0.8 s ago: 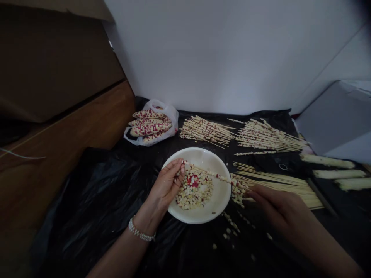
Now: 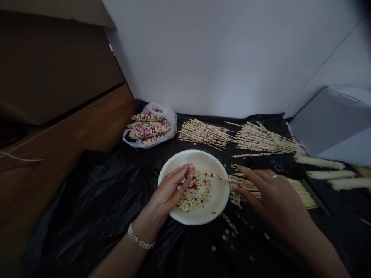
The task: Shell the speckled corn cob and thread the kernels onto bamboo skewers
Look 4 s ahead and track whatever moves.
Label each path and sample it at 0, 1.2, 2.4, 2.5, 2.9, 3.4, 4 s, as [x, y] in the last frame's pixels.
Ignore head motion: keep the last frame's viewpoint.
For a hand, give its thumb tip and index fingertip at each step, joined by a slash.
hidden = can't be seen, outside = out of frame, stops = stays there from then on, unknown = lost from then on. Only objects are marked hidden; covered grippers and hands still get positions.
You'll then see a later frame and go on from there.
bamboo skewer threaded with corn kernels: [226, 180] [233, 191] [234, 198] [241, 201] [247, 206] [250, 206] [255, 211]
handful of corn kernels: [183, 184] [185, 192] [187, 186] [187, 186] [187, 189] [185, 188] [182, 190]
left hand: [187, 169]/[189, 166] [195, 181]/[197, 172] [192, 175]/[194, 170] [193, 176]/[195, 169] [194, 177]/[197, 172] [192, 176]/[194, 170] [192, 177]/[192, 172]
right hand: [236, 188]/[237, 173] [219, 185]/[209, 171] [219, 188]/[211, 178] [218, 189]/[208, 179] [218, 190]/[208, 178] [219, 189]/[208, 177] [218, 193]/[207, 179]

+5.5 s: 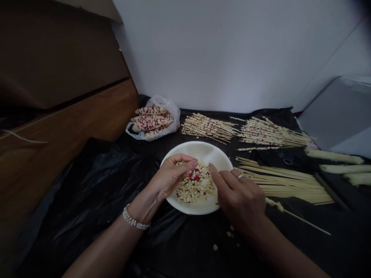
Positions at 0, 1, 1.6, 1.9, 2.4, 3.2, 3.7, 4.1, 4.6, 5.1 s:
bamboo skewer threaded with corn kernels: [268, 201] [260, 201] [263, 196] [263, 196] [262, 195] [263, 196] [263, 197] [263, 197] [264, 198] [266, 199]
left hand: [199, 164]/[195, 162] [205, 170]/[202, 169] [196, 165]/[200, 156] [191, 159]/[195, 154] [191, 161]/[197, 156] [194, 162]/[196, 155] [198, 164]/[199, 157] stops

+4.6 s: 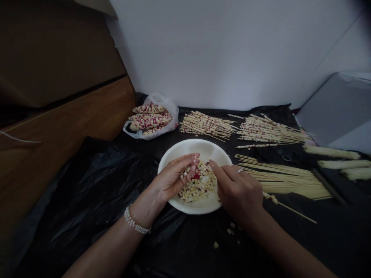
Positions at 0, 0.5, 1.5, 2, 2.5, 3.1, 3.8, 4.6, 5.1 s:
bamboo skewer threaded with corn kernels: [264, 194] [266, 195] [265, 195] [262, 196] [253, 195] [262, 193] [262, 194] [264, 195] [265, 195]
left hand: [196, 160]/[197, 155] [196, 160]/[198, 156] [194, 160]/[195, 155] [196, 162]/[197, 157] [203, 166]/[203, 163] [194, 170]/[200, 155] [192, 160]/[196, 156] [194, 162]/[195, 155] [193, 163]/[193, 155]

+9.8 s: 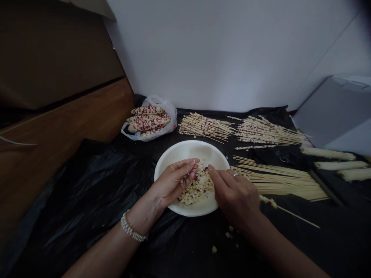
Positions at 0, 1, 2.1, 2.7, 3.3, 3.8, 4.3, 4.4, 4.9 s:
left hand: [195, 167]/[198, 161] [194, 171]/[196, 159] [192, 165]/[193, 159] stops

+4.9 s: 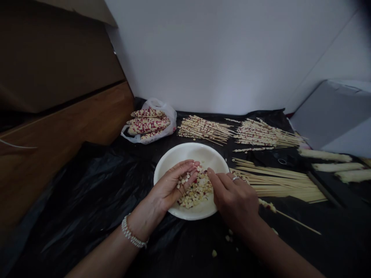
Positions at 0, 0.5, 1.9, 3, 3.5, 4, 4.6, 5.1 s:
bamboo skewer threaded with corn kernels: [260, 202] [262, 201] [257, 204] [231, 189] [229, 179] [216, 179] [230, 175] [256, 192]
handful of corn kernels: [184, 179] [184, 180] [186, 180] [176, 171] [174, 171] [178, 178] [182, 178] [186, 179]
left hand: [192, 166]/[192, 161] [193, 167]/[192, 161] [194, 168]/[195, 164] [179, 160]/[178, 153] [175, 157]/[175, 150] [184, 163]/[182, 158] [188, 164]/[188, 159] [187, 189]/[197, 162]
right hand: [217, 181]/[208, 169] [217, 180]/[211, 168] [215, 182]/[207, 171] [240, 189]/[246, 203] [242, 190]/[250, 204] [227, 185]/[234, 201] [220, 179]/[218, 159] [222, 180]/[211, 166]

